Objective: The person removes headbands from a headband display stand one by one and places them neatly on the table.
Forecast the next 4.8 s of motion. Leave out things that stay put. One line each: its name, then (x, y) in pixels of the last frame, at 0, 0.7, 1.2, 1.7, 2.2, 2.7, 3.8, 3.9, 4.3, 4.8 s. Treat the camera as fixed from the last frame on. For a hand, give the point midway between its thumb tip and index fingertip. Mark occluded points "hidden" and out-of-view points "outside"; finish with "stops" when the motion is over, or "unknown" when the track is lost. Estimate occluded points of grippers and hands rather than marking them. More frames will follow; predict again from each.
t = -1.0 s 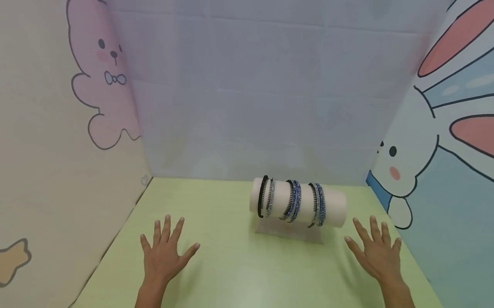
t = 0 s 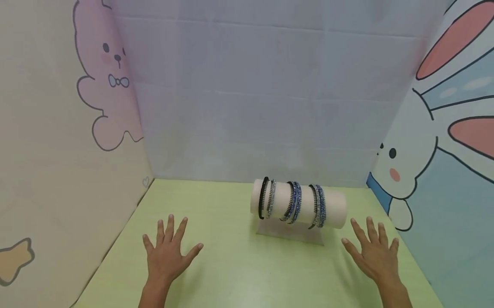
left hand: (192, 232) (206, 230) (230, 220) (243, 207) (252, 196) (257, 189) (267, 189) stops
right hand: (348, 230) (346, 227) (346, 213) (341, 202) (335, 194) stops

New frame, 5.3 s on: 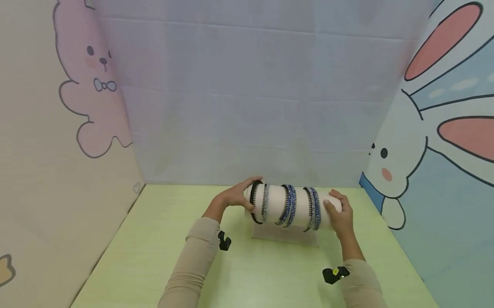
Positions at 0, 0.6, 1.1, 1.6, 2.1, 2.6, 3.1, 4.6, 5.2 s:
black toothed headband: (254, 200) (252, 200) (248, 199) (246, 198) (240, 199) (240, 207) (237, 216) (215, 233) (205, 233)
left hand: (258, 194) (256, 196) (252, 195) (249, 193) (242, 196) (239, 204) (234, 212) (217, 222) (206, 222)

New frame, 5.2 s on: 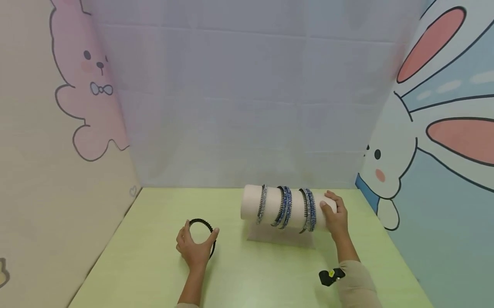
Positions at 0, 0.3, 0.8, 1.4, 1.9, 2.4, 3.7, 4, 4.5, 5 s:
black toothed headband: (201, 235) (192, 234) (180, 235) (169, 234) (161, 234) (152, 240) (147, 249) stops
left hand: (202, 225) (193, 224) (179, 227) (168, 226) (162, 226) (151, 231) (148, 242) (147, 240) (152, 237) (163, 235)

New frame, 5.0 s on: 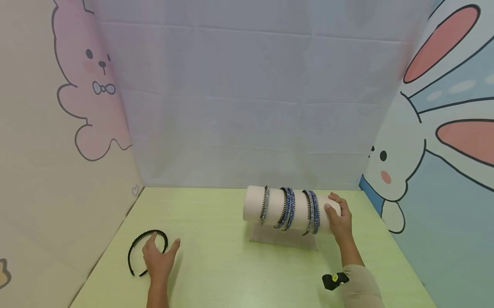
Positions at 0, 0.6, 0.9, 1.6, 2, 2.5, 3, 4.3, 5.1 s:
left hand: (165, 236) (177, 237) (183, 238) (207, 231) (217, 228) (225, 222) (232, 214) (258, 195) (266, 195)

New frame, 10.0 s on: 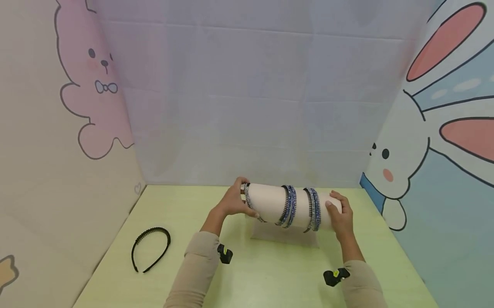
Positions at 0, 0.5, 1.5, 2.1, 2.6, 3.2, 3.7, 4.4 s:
silver rhinestone headband: (249, 201) (245, 203) (232, 222) (225, 238) (213, 239) (196, 240) (191, 241) (186, 245)
left hand: (253, 197) (248, 200) (233, 214) (225, 227) (212, 230) (196, 231) (189, 233) (187, 236)

